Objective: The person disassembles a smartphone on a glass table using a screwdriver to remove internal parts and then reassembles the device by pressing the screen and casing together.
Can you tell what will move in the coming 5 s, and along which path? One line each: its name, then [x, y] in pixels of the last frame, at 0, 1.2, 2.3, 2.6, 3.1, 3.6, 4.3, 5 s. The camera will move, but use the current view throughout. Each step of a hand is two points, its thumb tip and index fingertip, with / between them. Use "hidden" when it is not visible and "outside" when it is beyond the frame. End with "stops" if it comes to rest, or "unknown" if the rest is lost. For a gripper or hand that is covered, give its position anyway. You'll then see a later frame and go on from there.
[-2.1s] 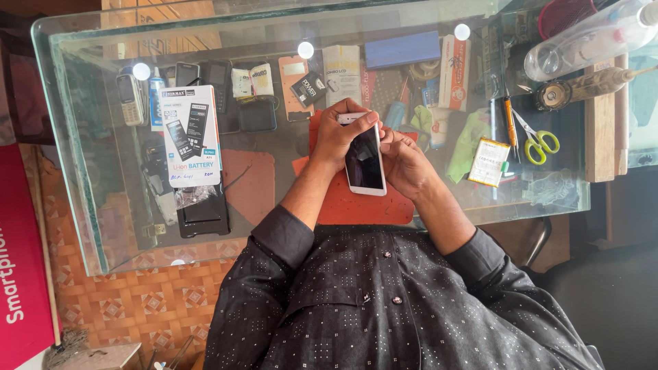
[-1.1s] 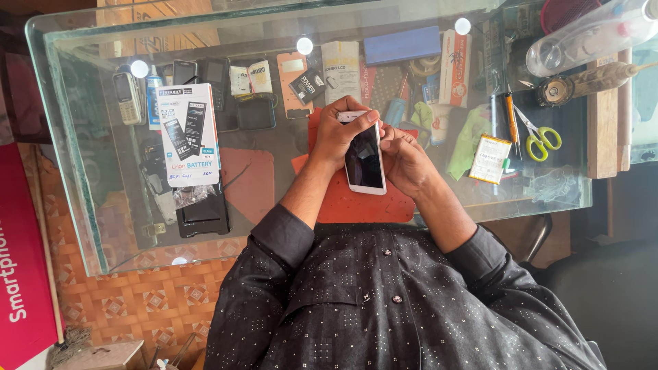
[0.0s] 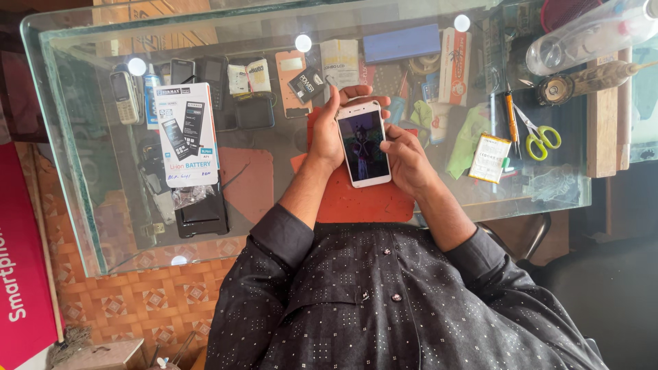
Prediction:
white and rose-gold smartphone: [364, 144] [365, 149] [365, 133] [365, 133] [364, 133] [359, 133] stops
left hand: [329, 86]/[368, 90] [327, 91]/[375, 94] [326, 90]/[380, 92] [327, 91]/[379, 92] [325, 90]/[378, 93] [365, 104]/[362, 86] [335, 83]/[352, 91] [360, 103]/[357, 86]
right hand: [384, 144]/[367, 127] [385, 128]/[365, 126] [385, 169]/[369, 120] [380, 169]/[368, 122] [381, 175]/[368, 125] [377, 172]/[361, 129] [366, 170]/[355, 131] [370, 162]/[357, 138]

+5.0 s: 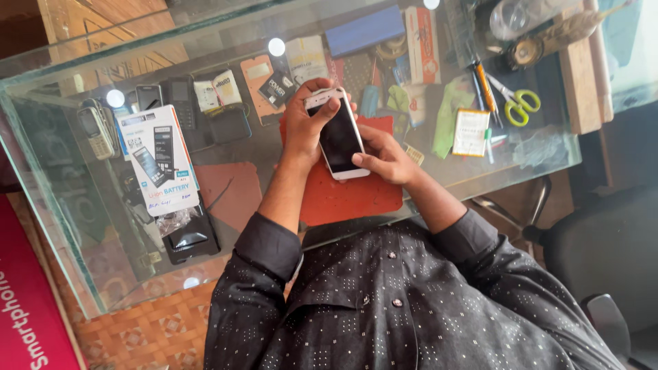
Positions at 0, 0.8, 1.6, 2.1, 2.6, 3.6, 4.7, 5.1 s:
white and rose-gold smartphone: [338, 135] [344, 150] [342, 151] [342, 151] [342, 151] [341, 151] [343, 136] [343, 137]
left hand: [336, 101]/[330, 85] [349, 115]/[342, 103] [350, 110]/[338, 114] [350, 109]/[338, 113] [350, 110]/[338, 114] [349, 110]/[337, 115] [305, 90]/[352, 92] [311, 92]/[354, 92]
right hand: [356, 158]/[340, 136] [367, 135]/[365, 137] [360, 138]/[366, 143] [360, 137]/[364, 141] [359, 138]/[365, 142] [359, 138]/[366, 143] [376, 133]/[348, 122] [391, 111]/[349, 121]

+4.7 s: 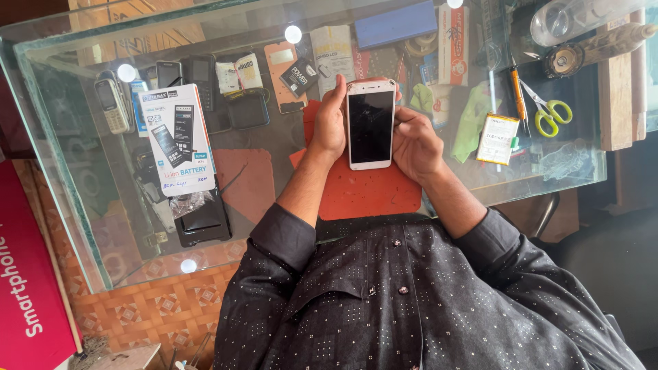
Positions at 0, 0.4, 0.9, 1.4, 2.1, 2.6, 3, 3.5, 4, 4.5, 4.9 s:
white and rose-gold smartphone: [370, 125] [370, 126] [371, 127] [373, 128] [373, 129] [369, 127] [368, 128] [368, 128] [420, 139] [372, 118] [370, 118]
left hand: [337, 74]/[385, 80] [342, 76]/[386, 81] [359, 81]/[385, 82] [349, 81]/[382, 79] [346, 78]/[379, 81] [341, 73]/[376, 79] [339, 74]/[376, 79] [339, 74]/[375, 79] [400, 133]/[405, 89] [350, 82]/[355, 86] [347, 82]/[352, 90]
right hand: [405, 124]/[377, 111] [423, 104]/[377, 110] [402, 115]/[377, 112] [420, 103]/[379, 108] [417, 104]/[382, 108] [414, 106]/[377, 109] [412, 106]/[377, 111] [413, 106]/[377, 113] [429, 108]/[390, 118] [378, 130]/[362, 113] [375, 131]/[364, 113]

